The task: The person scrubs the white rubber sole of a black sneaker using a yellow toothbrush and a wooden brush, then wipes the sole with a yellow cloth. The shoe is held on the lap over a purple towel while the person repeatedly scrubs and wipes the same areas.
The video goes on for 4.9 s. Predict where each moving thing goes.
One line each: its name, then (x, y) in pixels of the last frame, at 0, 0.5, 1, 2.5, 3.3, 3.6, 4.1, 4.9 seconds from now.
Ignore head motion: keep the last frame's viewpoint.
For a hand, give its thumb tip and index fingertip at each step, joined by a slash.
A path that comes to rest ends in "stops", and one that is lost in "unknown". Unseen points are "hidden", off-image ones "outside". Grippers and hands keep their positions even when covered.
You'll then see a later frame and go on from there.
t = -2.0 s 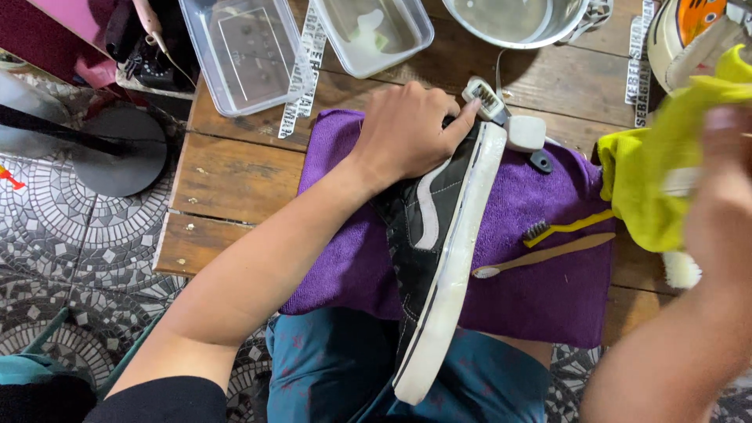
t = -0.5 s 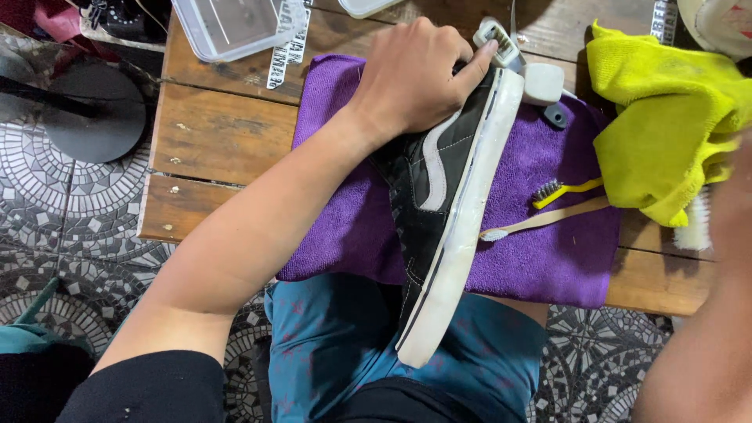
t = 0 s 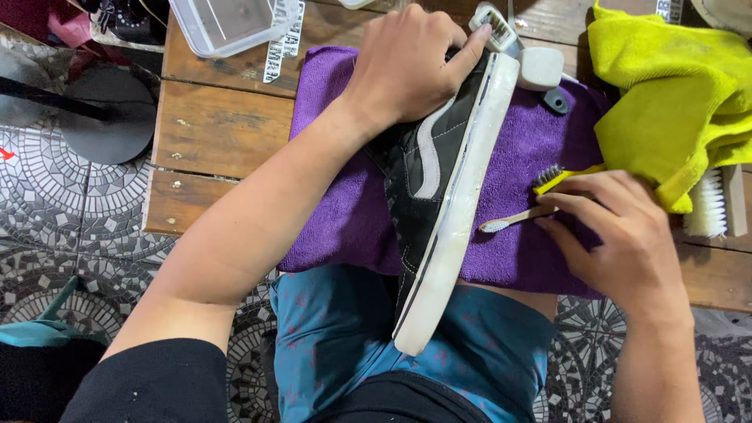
yellow toothbrush: (591, 173) (598, 164) (557, 137) (516, 118) (530, 95) (529, 104) (536, 84) (510, 139)
left hand: (490, 29)/(443, 74) (487, 30)/(444, 73) (488, 27)/(447, 69) (493, 26)/(461, 64) stops
right hand: (541, 212)/(542, 202) (598, 169)/(591, 161) (561, 95)/(559, 135) (456, 109)/(505, 147) (464, 89)/(517, 134) (462, 94)/(520, 138) (482, 82)/(522, 129) (453, 121)/(511, 163)

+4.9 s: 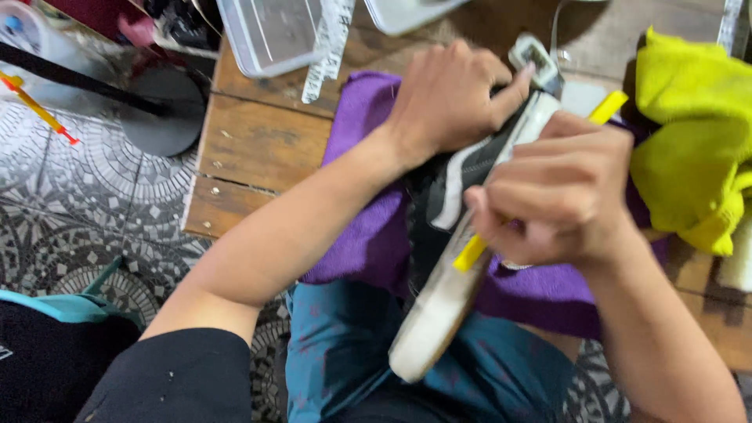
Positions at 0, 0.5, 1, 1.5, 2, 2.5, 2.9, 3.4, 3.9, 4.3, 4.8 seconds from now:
yellow toothbrush: (538, 182) (558, 163) (580, 123) (554, 165) (566, 155) (570, 131) (549, 165) (581, 139) (581, 139) (579, 156) (585, 123)
right hand: (479, 163)/(536, 209) (498, 143)/(546, 190) (524, 116)/(574, 167) (491, 158)/(549, 200) (497, 148)/(563, 188) (504, 126)/(564, 171) (494, 147)/(546, 191) (511, 125)/(565, 179) (513, 133)/(568, 185) (515, 136)/(570, 185) (537, 113)/(579, 161)

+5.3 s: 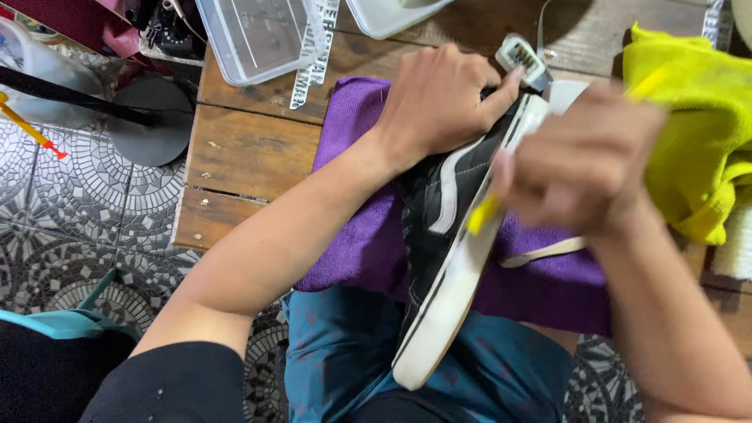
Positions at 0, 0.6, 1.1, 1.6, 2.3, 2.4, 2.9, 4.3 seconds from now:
yellow toothbrush: (564, 150) (572, 133) (550, 170) (553, 182) (558, 160) (567, 138) (569, 151) (638, 182)
left hand: (522, 73)/(481, 108) (522, 75)/(486, 104) (524, 74)/(486, 108) (522, 74)/(484, 109) (525, 74)/(485, 107) (527, 75)/(485, 108) (525, 78)/(486, 109) (518, 77)/(463, 114)
right hand: (500, 145)/(546, 194) (502, 135)/(549, 183) (493, 151)/(543, 200) (505, 156)/(547, 203) (498, 144)/(550, 197) (517, 121)/(567, 175) (512, 133)/(555, 185) (594, 186)/(591, 183)

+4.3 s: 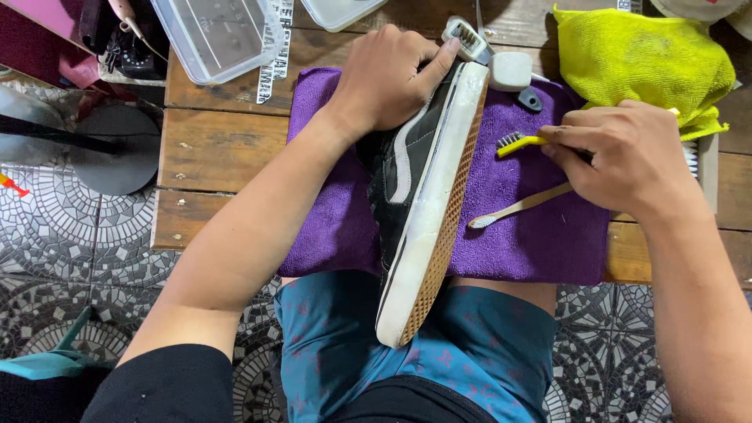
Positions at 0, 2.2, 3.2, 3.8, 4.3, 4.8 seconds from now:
yellow cloth: (643, 65) (643, 65) (618, 127) (595, 128) (577, 140) (530, 150)
right hand: (543, 141)/(540, 140) (659, 169)/(637, 165) (485, 71)/(466, 68) (473, 93)/(443, 111) (472, 139)/(429, 156) (428, 184)/(400, 207)

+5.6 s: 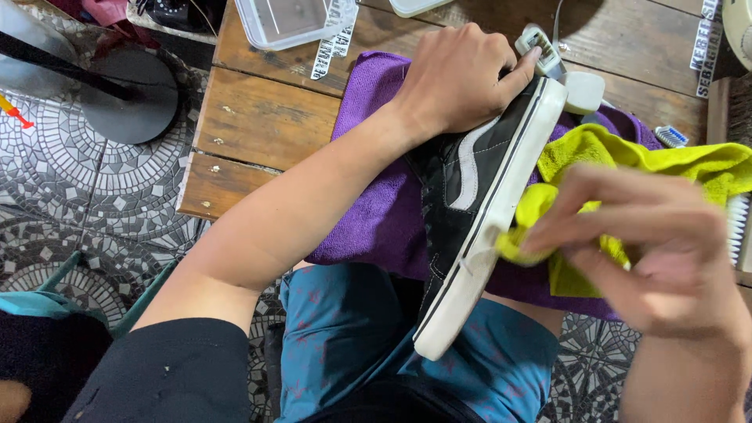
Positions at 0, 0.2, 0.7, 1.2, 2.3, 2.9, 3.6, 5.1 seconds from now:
yellow cloth: (635, 167) (639, 164) (632, 203) (587, 224) (686, 208) (644, 186) (621, 211) outside
right hand: (560, 237)/(524, 254) (551, 212)/(520, 232) (490, 255)/(459, 273) (614, 172)/(583, 172) (601, 107)/(582, 90) (524, 233)/(496, 232) (501, 310)/(474, 312) (576, 231)/(588, 201)

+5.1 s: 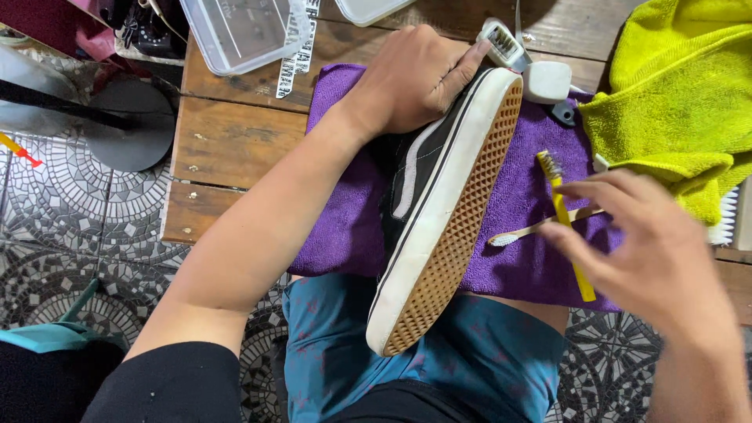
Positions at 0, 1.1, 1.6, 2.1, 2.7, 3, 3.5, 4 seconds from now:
black sneaker with white sole: (442, 209) (438, 183) (439, 185) (442, 190) (441, 192) (439, 191) (440, 188) (444, 185)
yellow toothbrush: (568, 229) outside outside outside outside outside outside outside
left hand: (488, 49)/(443, 83) (468, 8)/(429, 56) (473, 1)/(476, 28) (472, 16)/(433, 59) (470, 15)/(439, 58) (473, 16)/(427, 64) (473, 18)/(429, 66) (474, 22)/(436, 65)
right hand: (551, 228)/(562, 195) outside outside outside outside outside outside outside

